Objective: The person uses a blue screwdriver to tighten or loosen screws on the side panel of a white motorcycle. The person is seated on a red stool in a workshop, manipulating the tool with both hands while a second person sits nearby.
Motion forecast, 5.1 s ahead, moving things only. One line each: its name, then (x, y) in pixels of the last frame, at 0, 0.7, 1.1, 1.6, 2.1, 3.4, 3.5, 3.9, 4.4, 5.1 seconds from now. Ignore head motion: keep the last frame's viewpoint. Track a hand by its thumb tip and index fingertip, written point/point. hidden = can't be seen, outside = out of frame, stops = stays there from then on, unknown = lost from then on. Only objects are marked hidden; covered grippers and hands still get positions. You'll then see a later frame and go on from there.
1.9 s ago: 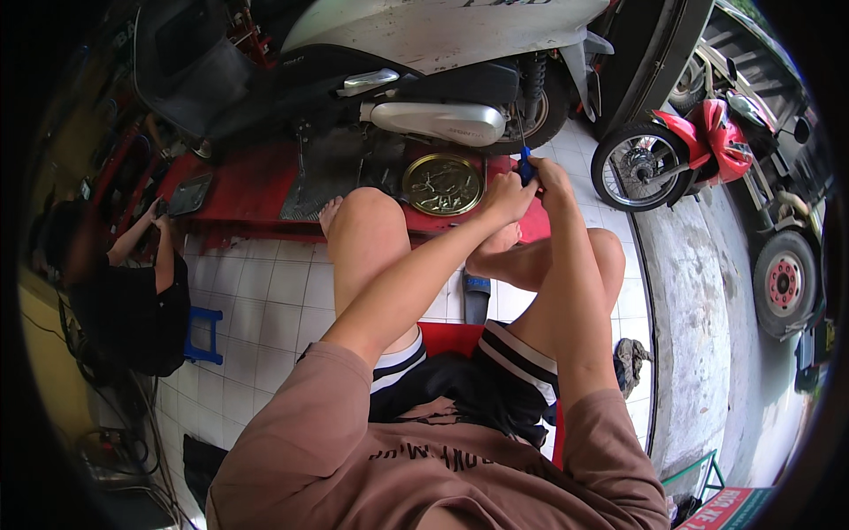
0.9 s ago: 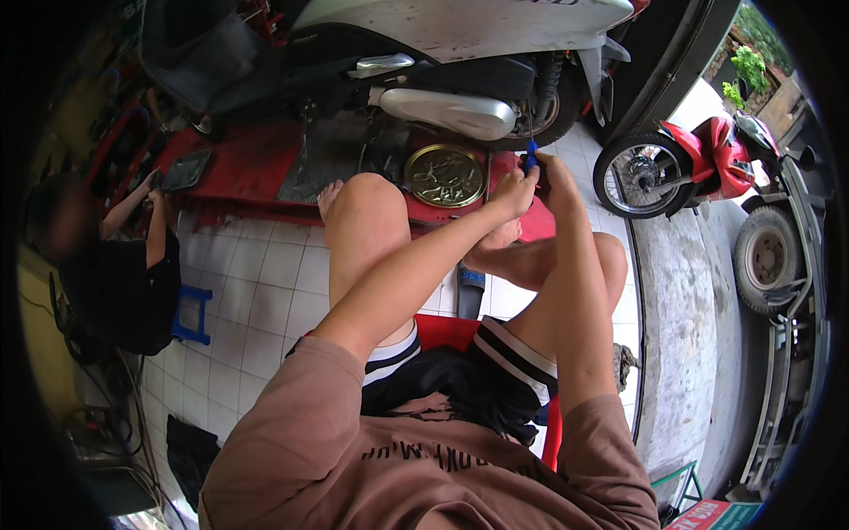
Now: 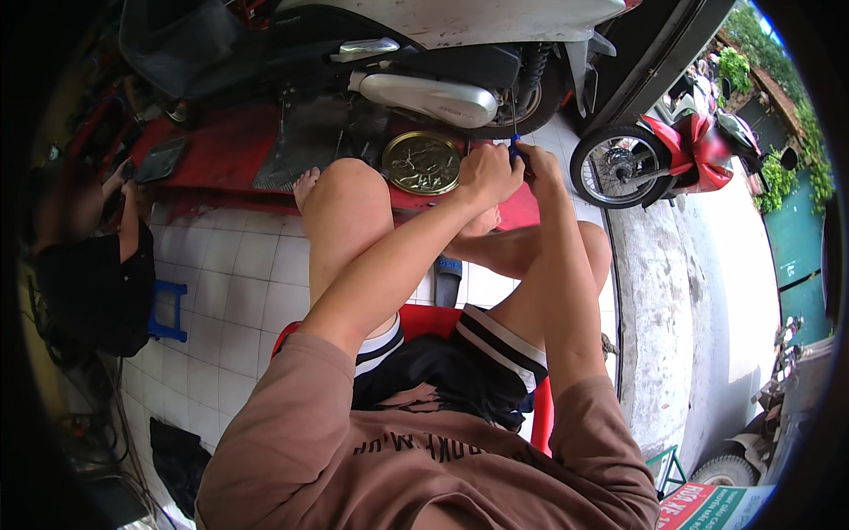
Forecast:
left hand: (518, 162)/(501, 160) (509, 138)/(505, 165) (525, 159)/(503, 151) (522, 148)/(501, 157) (514, 148)/(494, 168) (520, 157)/(493, 163) (513, 155)/(488, 165) stops
right hand: (517, 141)/(516, 147) (520, 137)/(507, 140) (524, 130)/(513, 136) (515, 125)/(511, 137) (508, 126)/(500, 138) (511, 128)/(504, 137) (509, 127)/(501, 135) (503, 123)/(494, 136) (507, 130)/(497, 134) (510, 131)/(506, 139)

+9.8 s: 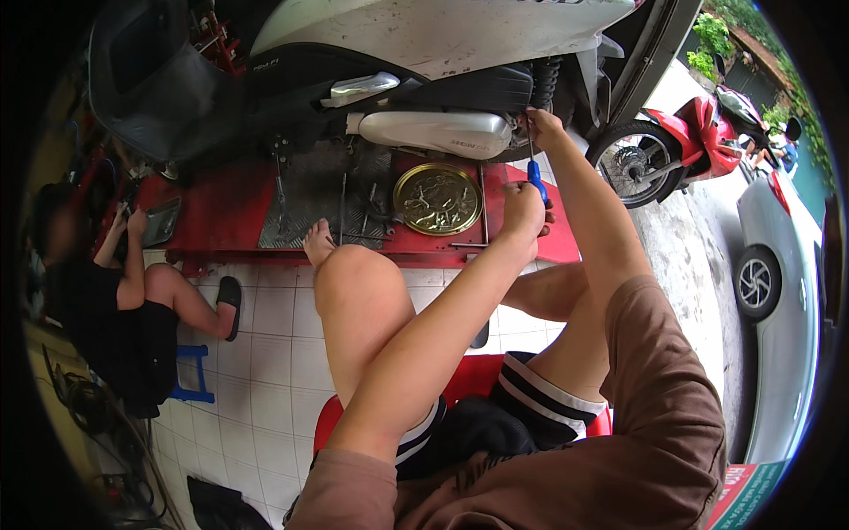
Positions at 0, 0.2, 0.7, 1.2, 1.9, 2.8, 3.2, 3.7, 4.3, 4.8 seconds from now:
blue-handled screwdriver: (533, 170) (537, 175) (537, 185) (518, 187) (521, 185) (521, 181) (512, 194) (463, 198) (487, 180) (499, 162)
left hand: (529, 187)/(536, 190) (548, 197)/(534, 192) (549, 211)/(533, 198) (536, 210)/(520, 198) (539, 207)/(522, 194) (536, 201)/(528, 199) (527, 204)/(510, 201) (473, 202)/(455, 193) (491, 229)/(486, 207) (505, 215)/(505, 203)
right hand: (526, 109)/(524, 109) (522, 106)/(521, 108) (531, 107)/(528, 109) (524, 103)/(516, 113) (524, 106)/(522, 111) (524, 106)/(521, 109) (514, 142)/(516, 143) (458, 182)/(455, 184) (478, 114)/(468, 116) (475, 103)/(469, 108)

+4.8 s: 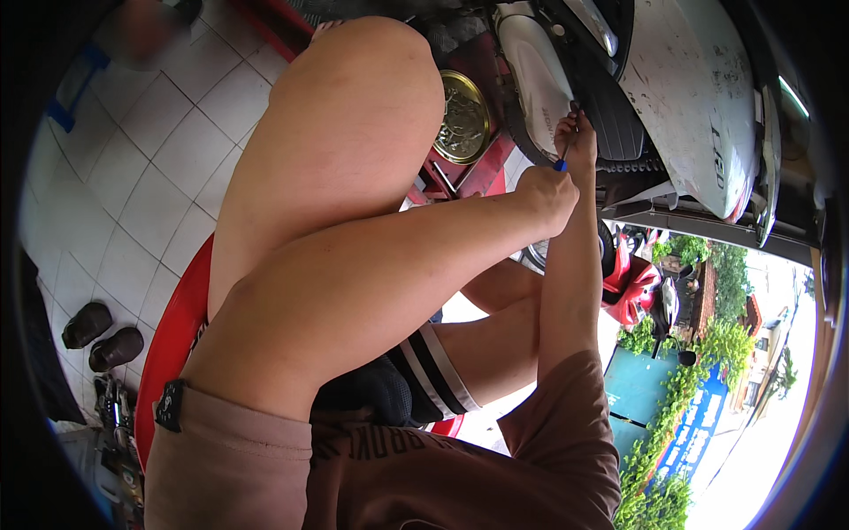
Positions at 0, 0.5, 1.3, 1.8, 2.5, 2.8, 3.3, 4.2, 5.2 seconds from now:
blue-handled screwdriver: (561, 166) (561, 167) (563, 168) (566, 169) (562, 158) (551, 146) (561, 149) (561, 157) (547, 151)
left hand: (544, 210)/(550, 201) (541, 212)/(544, 205) (558, 192)/(543, 178) (563, 200)/(546, 175) (567, 190)/(525, 176) (545, 149)/(509, 175) (568, 177)/(522, 183) (560, 180)/(532, 161) (559, 168)/(531, 148)
right hand: (582, 110)/(574, 106) (585, 114)/(579, 111) (565, 134)/(541, 134) (567, 154)/(556, 154) (571, 152)/(558, 154) (560, 148)/(542, 147) (570, 142)/(556, 143) (569, 143)/(556, 141) (557, 141)/(541, 143)

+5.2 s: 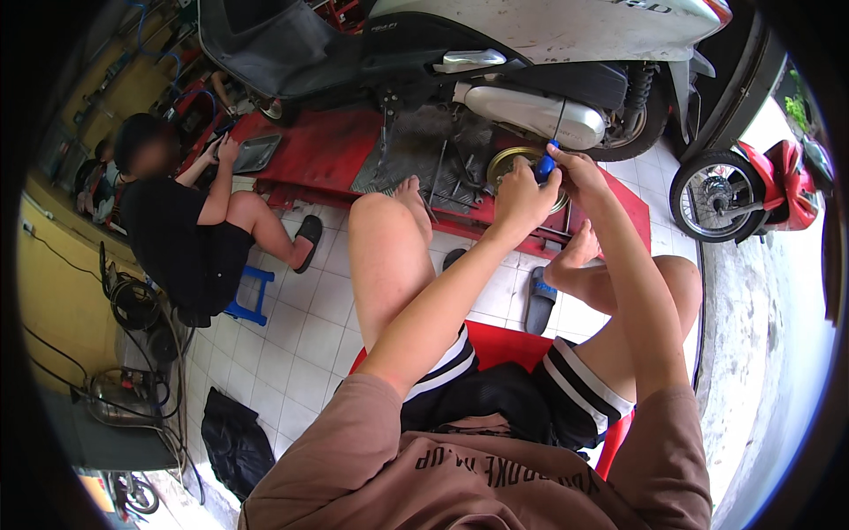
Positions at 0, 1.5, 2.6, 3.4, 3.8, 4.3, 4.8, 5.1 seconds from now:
blue-handled screwdriver: (548, 159) (567, 155) (549, 152) stops
left hand: (553, 164)/(532, 169) (566, 161)/(551, 175) (543, 161)/(534, 178) (559, 169)/(536, 180) (559, 161)/(534, 180) stops
right hand: (551, 145)/(549, 156) (571, 137)/(563, 148) (552, 141)/(547, 146) (553, 140)/(551, 148) (555, 144)/(550, 143) stops

